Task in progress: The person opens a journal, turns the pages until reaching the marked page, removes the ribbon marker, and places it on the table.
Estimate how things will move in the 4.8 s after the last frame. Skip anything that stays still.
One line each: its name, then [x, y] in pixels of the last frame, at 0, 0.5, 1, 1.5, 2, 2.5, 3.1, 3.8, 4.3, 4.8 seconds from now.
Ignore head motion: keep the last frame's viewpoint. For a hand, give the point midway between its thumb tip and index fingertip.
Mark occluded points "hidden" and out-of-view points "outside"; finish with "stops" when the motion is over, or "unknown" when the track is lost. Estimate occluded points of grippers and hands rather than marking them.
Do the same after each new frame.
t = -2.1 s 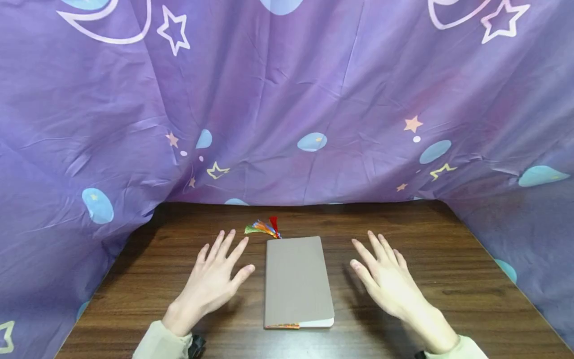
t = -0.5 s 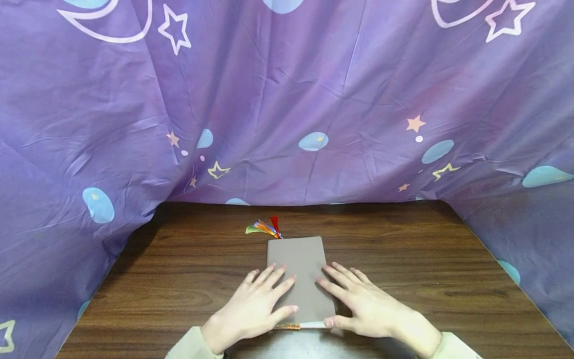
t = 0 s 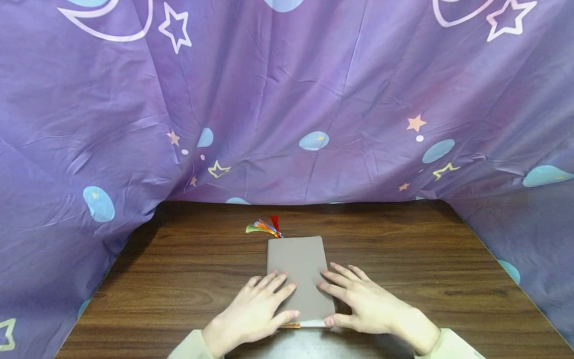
gray journal with white pages: [300, 281] [300, 281] [300, 278] [300, 277] [300, 276] [300, 279] [295, 279] [281, 277] stops
left hand: [305, 294] [308, 296] [315, 289] [313, 285] [311, 292] [303, 293] [282, 282] [267, 274] [270, 262] [269, 261]
right hand: [330, 298] [324, 291] [317, 285] [324, 276] [325, 287] [326, 297] [321, 302] [321, 303] [322, 302] [321, 298]

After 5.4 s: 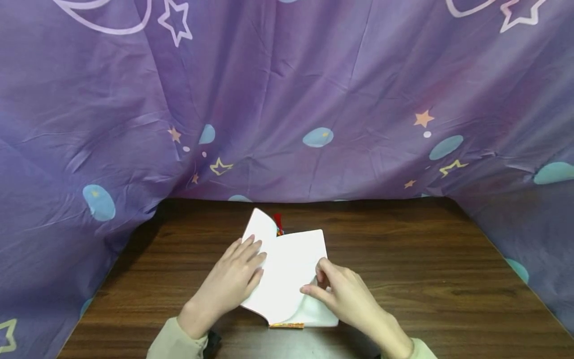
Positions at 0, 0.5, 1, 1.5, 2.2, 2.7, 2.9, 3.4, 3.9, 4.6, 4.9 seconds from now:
gray journal with white pages: [285, 277] [286, 276] [285, 276] [286, 276] [283, 276] [279, 276] [279, 277] [276, 278] stops
left hand: [273, 260] [283, 260] [281, 254] [277, 254] [268, 264] [267, 268] [270, 267] [268, 268] [263, 268] stops
right hand: [318, 283] [304, 279] [285, 280] [271, 287] [274, 298] [301, 290] [307, 293] [312, 299] [315, 300] [317, 298] [320, 295]

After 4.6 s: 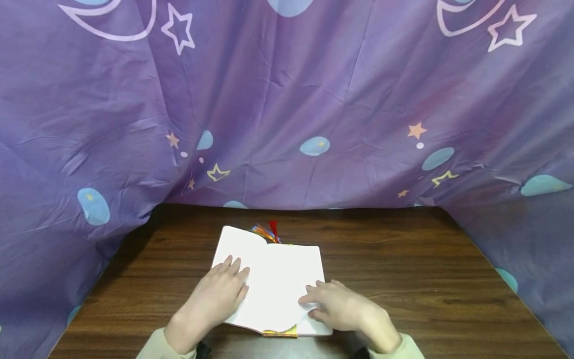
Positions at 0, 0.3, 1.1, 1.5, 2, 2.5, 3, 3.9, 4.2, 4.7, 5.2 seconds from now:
yellow bookmark with red tassel: [289, 331] [289, 331] [289, 331] [289, 331] [289, 331] [289, 331] [289, 331] [289, 331] [280, 288] [277, 285] [277, 284]
left hand: [257, 274] [256, 273] [257, 265] [255, 257] [252, 243] [260, 256] [259, 272] [253, 273] stops
right hand: [313, 305] [316, 302] [293, 268] [276, 271] [256, 294] [253, 307] [268, 300] [301, 259] [305, 259] [295, 270] [293, 277]

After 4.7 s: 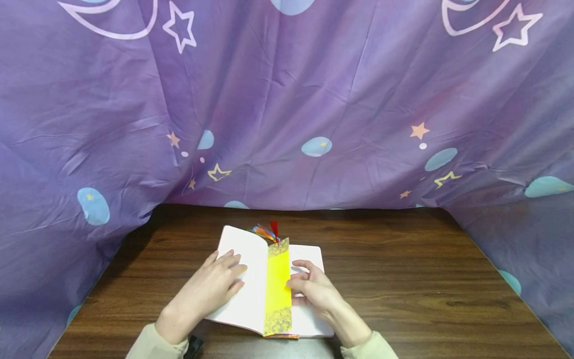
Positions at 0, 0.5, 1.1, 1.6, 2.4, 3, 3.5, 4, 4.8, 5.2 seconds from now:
yellow bookmark with red tassel: [279, 287] [279, 286] [281, 282] [294, 266] [333, 242] [359, 249] [369, 272] [363, 286] stops
right hand: [296, 271] [294, 278] [299, 273] [312, 260] [349, 238] [373, 244] [383, 265] [378, 277] [380, 283] [376, 281]

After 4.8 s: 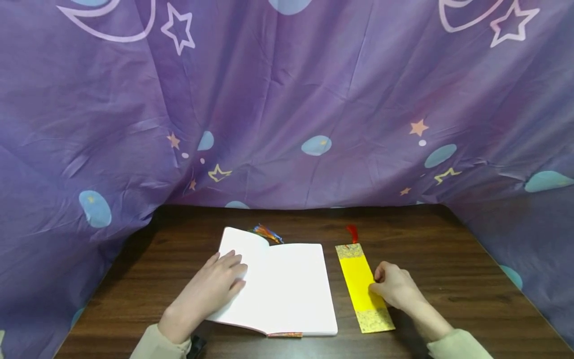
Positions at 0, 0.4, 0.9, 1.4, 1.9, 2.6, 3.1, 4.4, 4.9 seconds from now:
right hand: [381, 280] [378, 279] [373, 267] [353, 267] [332, 278] [317, 309] [320, 307] [295, 256] [270, 276]

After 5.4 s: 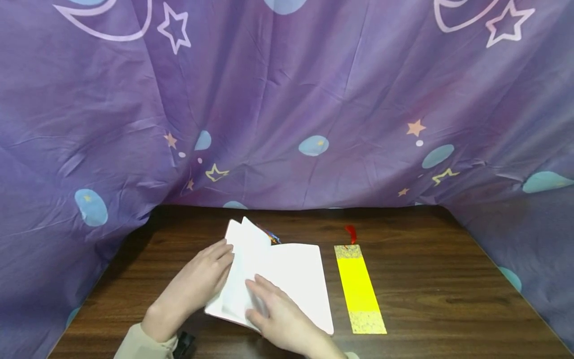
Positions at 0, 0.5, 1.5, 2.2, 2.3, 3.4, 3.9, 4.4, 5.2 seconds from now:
left hand: [243, 258] [251, 255] [248, 275] stops
right hand: [255, 292] [253, 298] [277, 307] [314, 308] [314, 310] [317, 311] [314, 302] [298, 267] [267, 276]

